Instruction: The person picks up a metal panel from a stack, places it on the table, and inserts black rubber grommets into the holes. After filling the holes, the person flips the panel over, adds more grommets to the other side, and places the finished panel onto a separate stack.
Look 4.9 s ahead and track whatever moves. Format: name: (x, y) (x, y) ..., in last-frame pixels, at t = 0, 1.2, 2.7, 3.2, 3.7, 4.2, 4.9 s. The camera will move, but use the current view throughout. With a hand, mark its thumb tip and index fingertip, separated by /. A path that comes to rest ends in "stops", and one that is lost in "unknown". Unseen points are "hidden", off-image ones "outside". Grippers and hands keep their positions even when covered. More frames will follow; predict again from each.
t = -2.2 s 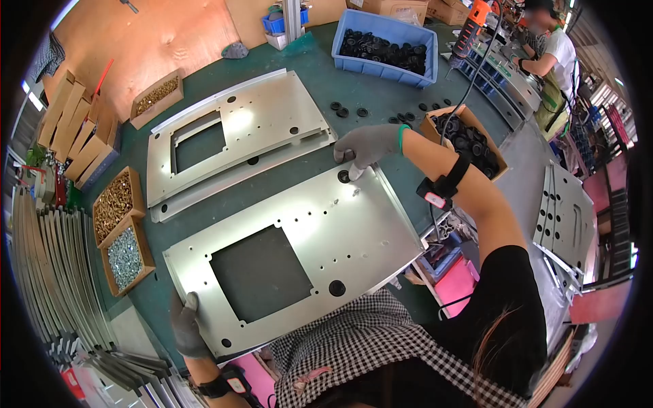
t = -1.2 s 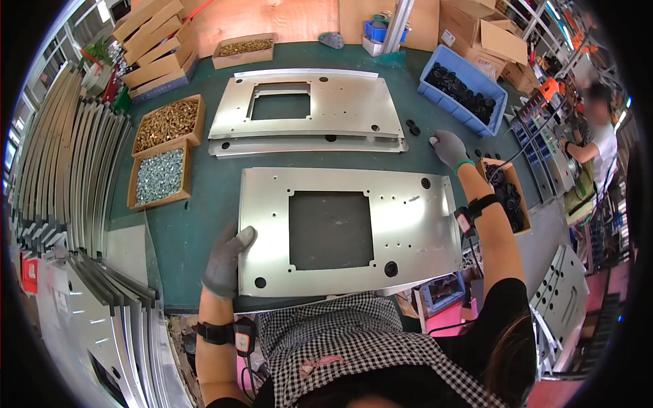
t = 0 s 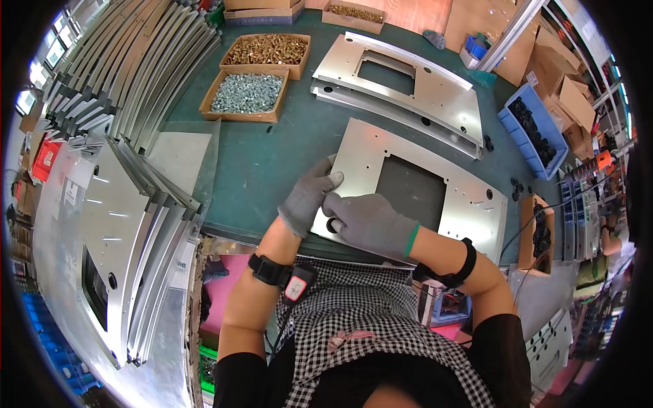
metal panel with square cutout: (420, 194) (104, 239) (129, 210) stops
metal panel with square cutout: (403, 82) (401, 83) (385, 217) (388, 217) stops
small black rubber grommet: (489, 194) (99, 148) hidden hidden hidden hidden hidden
small black rubber grommet: (333, 225) (103, 361) hidden hidden hidden hidden hidden
large black rubber grommet: hidden hidden hidden hidden (535, 225) (431, 255) (427, 255)
left hand: (341, 173)/(348, 158) (76, 337)/(77, 329) (309, 170)/(310, 180) (329, 171)/(331, 176) (321, 168)/(325, 177) stops
right hand: (339, 221)/(335, 208) (421, 115)/(416, 104) (517, 190)/(520, 185) (535, 232)/(539, 227) (539, 231)/(536, 221) (433, 265)/(433, 251) (434, 261)/(433, 248)

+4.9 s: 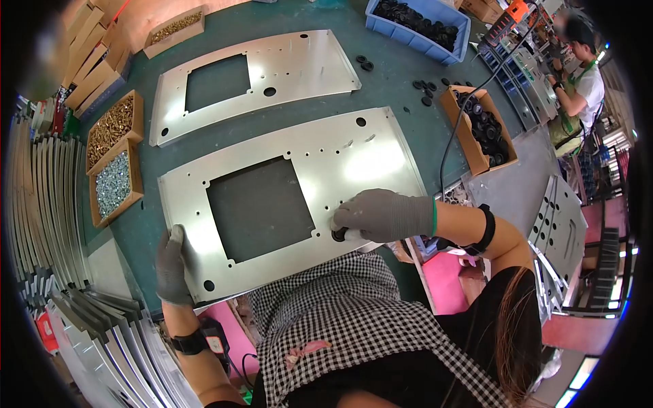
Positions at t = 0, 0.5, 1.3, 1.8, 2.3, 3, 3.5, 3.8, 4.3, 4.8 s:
metal panel with square cutout: (291, 202) (290, 200) (298, 197) (297, 200) (297, 201) (298, 201) (281, 202) (251, 210) (243, 216) (254, 201)
small black rubber grommet: hidden hidden (421, 86) (375, 110) (359, 123) (358, 126) (341, 136) (320, 148) (300, 166) (337, 159)
small black rubber grommet: hidden hidden hidden hidden hidden hidden (297, 128) (202, 288) (200, 284) hidden
left hand: (177, 227)/(191, 228) (178, 227)/(190, 231) (178, 228)/(189, 228) (179, 228)/(190, 223) (179, 225)/(191, 224) (176, 230)/(183, 236) (165, 244)/(184, 223) (166, 247)/(187, 227) (168, 242)/(186, 219) (178, 234)/(191, 217)
right hand: (351, 235)/(341, 224) (352, 224)/(336, 213) (421, 97)/(424, 93) (380, 113)/(372, 107) (369, 130)/(361, 122) (377, 94)/(378, 88) (308, 133)/(299, 120) (209, 293)/(196, 281) (207, 292)/(204, 280) (207, 287)/(204, 281)

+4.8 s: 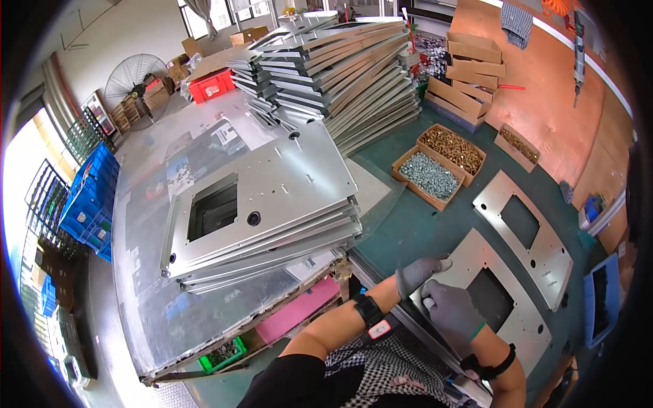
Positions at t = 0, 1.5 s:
metal panel with square cutout: (495, 303) (478, 293)
small black rubber grommet: (540, 328) (570, 283)
left hand: (450, 261)/(454, 262) (346, 243)/(349, 221)
right hand: (428, 300)/(429, 295) (526, 328)/(540, 315)

